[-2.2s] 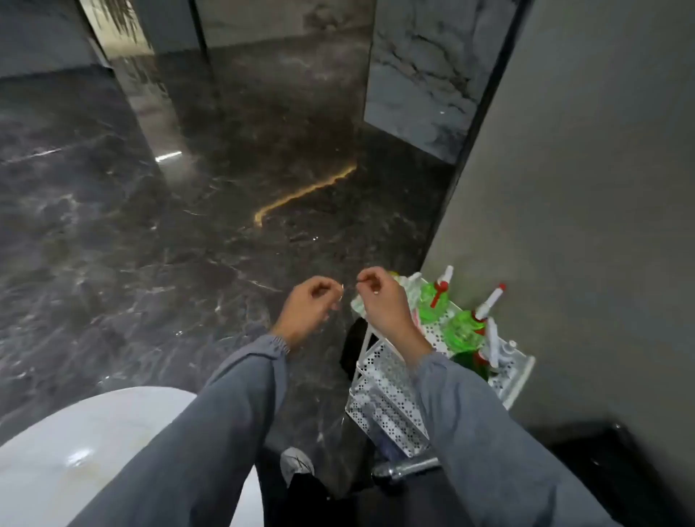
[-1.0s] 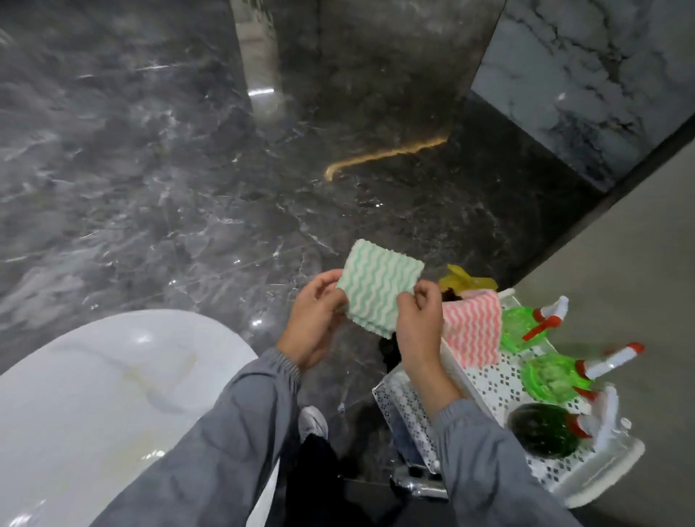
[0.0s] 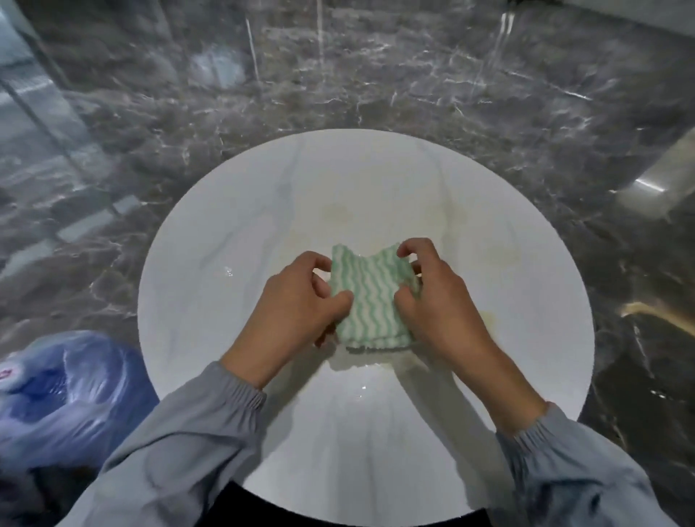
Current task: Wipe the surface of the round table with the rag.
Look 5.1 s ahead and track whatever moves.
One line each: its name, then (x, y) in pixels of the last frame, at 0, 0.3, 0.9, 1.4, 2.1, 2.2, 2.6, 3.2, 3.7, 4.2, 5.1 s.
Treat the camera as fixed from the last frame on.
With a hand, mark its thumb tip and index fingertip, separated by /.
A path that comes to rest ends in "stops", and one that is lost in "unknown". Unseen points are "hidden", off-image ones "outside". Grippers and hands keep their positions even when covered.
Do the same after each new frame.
green and white wavy-striped rag: (372, 299) (372, 395) (454, 384) (481, 406) (447, 478) (400, 517) (498, 401) (534, 342) (570, 321) (467, 353) (531, 282)
left hand: (348, 293)/(336, 272) (353, 378)/(332, 342) (297, 416)/(299, 409) (291, 413)/(294, 419) (304, 421)/(303, 419) (303, 417)/(301, 415) (308, 406)/(307, 407) (354, 425)/(350, 420) (352, 430)/(348, 423) (350, 426)/(346, 420) (346, 422)/(344, 416)
right hand: (402, 289)/(396, 253) (423, 381)/(398, 352) (423, 377)/(419, 330) (435, 401)/(432, 346) (393, 476)/(385, 402) outside/(332, 459) (445, 397)/(441, 346) (482, 335)/(483, 294) (530, 316)/(533, 282) (434, 359)/(423, 308) (505, 279)/(499, 249)

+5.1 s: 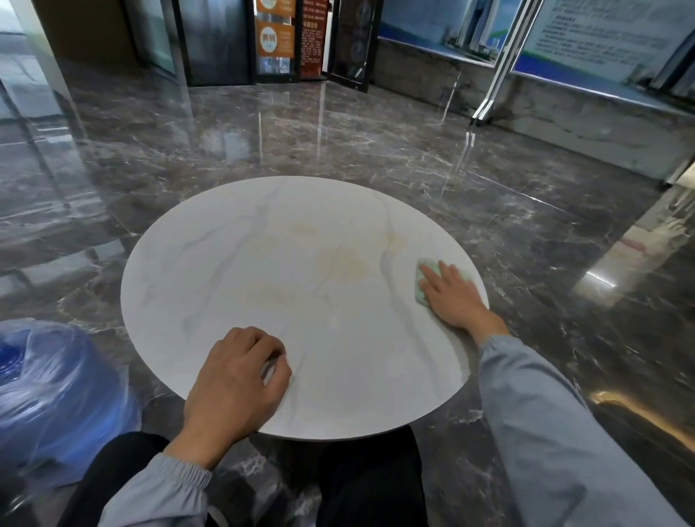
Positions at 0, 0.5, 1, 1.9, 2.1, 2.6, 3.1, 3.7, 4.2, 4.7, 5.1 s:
green and white wavy-striped rag: (441, 284) (355, 303) (284, 316) (295, 291) (212, 348) (205, 324) (215, 313) (204, 299) (170, 290) (158, 308) (164, 269)
left hand: (279, 360)/(279, 359) (277, 361)/(277, 360) (262, 355)/(263, 358) (151, 355)/(155, 345) (135, 349)/(124, 330) (131, 342)/(126, 327) (122, 346)/(115, 330) (121, 321)/(119, 304) (108, 315)/(102, 298) (98, 313)/(93, 296) (115, 307)/(110, 293)
right hand: (425, 284)/(423, 264) (340, 307)/(330, 282) (261, 337)/(248, 308) (265, 299)/(265, 273) (174, 374)/(162, 336) (166, 341)/(159, 309) (177, 328)/(173, 298) (165, 312)/(163, 283) (138, 303)/(131, 276) (130, 335)/(113, 304) (130, 281)/(125, 257)

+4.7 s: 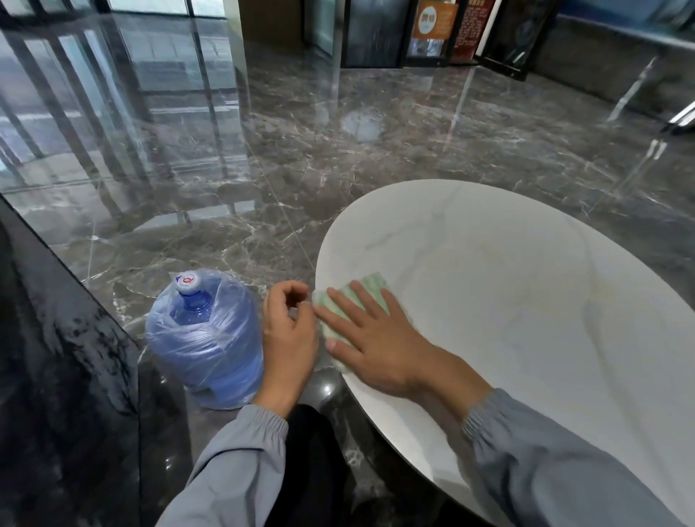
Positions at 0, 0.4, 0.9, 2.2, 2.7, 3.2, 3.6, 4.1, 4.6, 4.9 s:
green and white wavy-striped rag: (355, 315) (353, 269) (458, 295) (491, 326) (682, 360) (558, 299) (668, 317) (640, 303) (529, 255) (523, 264)
left hand: (304, 304)/(307, 290) (317, 301)/(319, 290) (426, 341)/(424, 334) (433, 361)/(424, 348) (523, 361)/(512, 337) (515, 356)/(511, 336) (516, 357)/(512, 336) (518, 356)/(515, 338) stops
right hand: (330, 337)/(317, 300) (325, 275)/(321, 249) (430, 298)/(430, 269) (458, 329)/(455, 296) (646, 350)/(653, 329) (529, 294)/(530, 271) (632, 303)/(636, 288) (614, 289)/(617, 274) (507, 247)/(502, 232) (515, 259)/(514, 238)

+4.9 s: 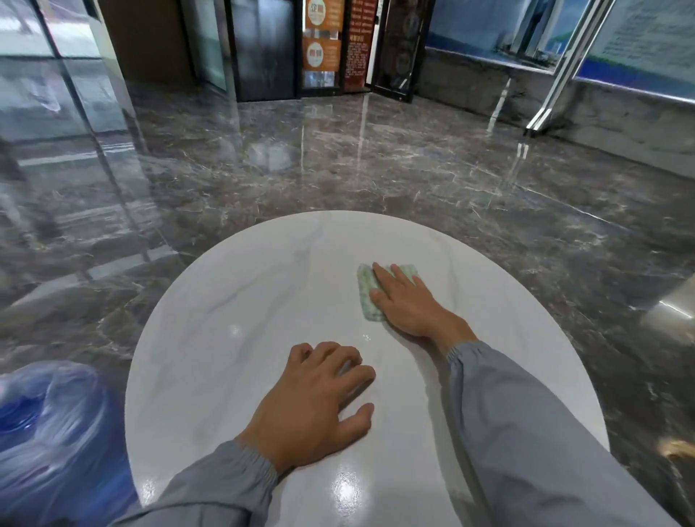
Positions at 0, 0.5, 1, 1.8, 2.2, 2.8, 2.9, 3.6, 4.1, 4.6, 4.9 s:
green and white wavy-striped rag: (388, 291) (340, 295) (401, 293) (233, 306) (286, 272) (248, 265) (245, 267) (255, 275) (283, 462) (286, 397) outside
left hand: (373, 406)/(367, 384) (360, 398)/(352, 387) (234, 390)/(236, 386) (217, 388)/(217, 390) (216, 388)/(215, 394) (215, 390)/(217, 392) (215, 390)/(216, 391) (220, 392)/(218, 389) (213, 390)/(214, 391) stops
right hand: (376, 289)/(376, 265) (322, 296)/(321, 271) (379, 292)/(386, 272) (207, 314)/(206, 285) (262, 277)/(267, 255) (226, 271)/(225, 250) (219, 274)/(218, 254) (235, 280)/(233, 258) (265, 489)/(245, 430) (249, 411)/(253, 362) outside/(264, 522)

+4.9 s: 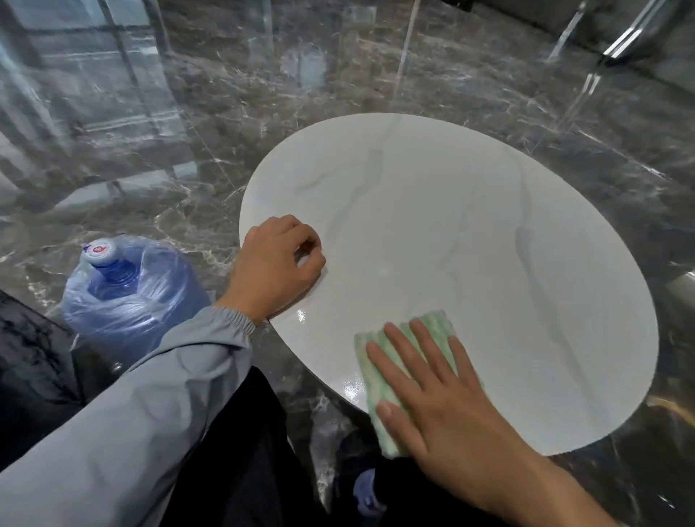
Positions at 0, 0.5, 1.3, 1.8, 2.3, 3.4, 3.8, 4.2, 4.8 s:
green and white wavy-striped rag: (410, 377) (374, 232) (378, 243) (405, 371) (368, 277) (352, 187) (339, 243) (387, 379) (300, 219)
left hand: (316, 250)/(315, 251) (316, 250)/(315, 250) (315, 248)/(314, 250) (314, 249)/(313, 250) (316, 250)/(314, 252) (287, 238)/(289, 228) (281, 235)/(286, 226) (277, 231)/(284, 225) (236, 234)/(238, 219)
right hand: (383, 403)/(372, 344) (343, 235)/(346, 206) (349, 249)/(348, 217) (376, 395)/(368, 336) (338, 289)/(335, 248) (318, 191)/(328, 168) (310, 261)/(303, 222) (361, 421)/(345, 360) (269, 227)/(265, 198)

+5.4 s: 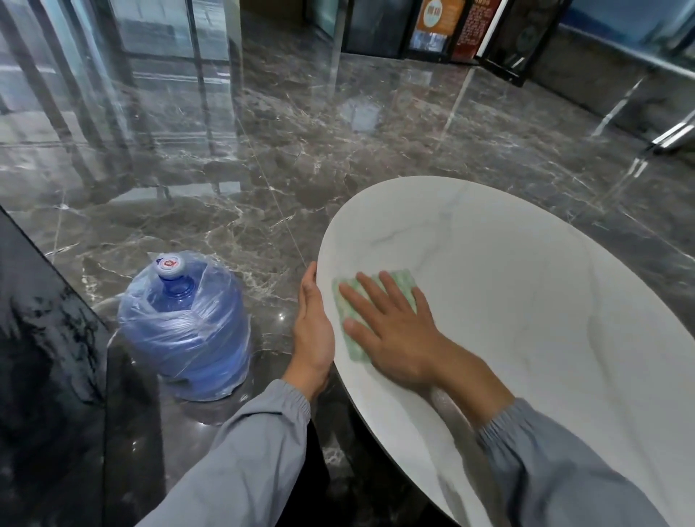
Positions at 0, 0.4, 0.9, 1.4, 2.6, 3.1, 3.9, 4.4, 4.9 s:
green and white wavy-striped rag: (379, 313) (376, 320) (374, 328) (455, 455) (586, 526) (576, 521) outside (674, 515) (670, 482)
left hand: (308, 280)/(316, 263) (311, 280)/(317, 264) (313, 279)/(323, 265) (335, 284)/(330, 270) (488, 426)/(473, 408) (488, 424)/(473, 405) (489, 422)/(475, 406) (488, 422)/(475, 407) (482, 420)/(473, 403)
right hand: (351, 316)/(343, 280) (349, 331)/(342, 290) (340, 340)/(337, 296) (409, 457)/(414, 394) outside/(542, 459) (534, 524)/(535, 451) (655, 513)/(643, 452) (642, 500)/(639, 444) (642, 473)/(640, 424)

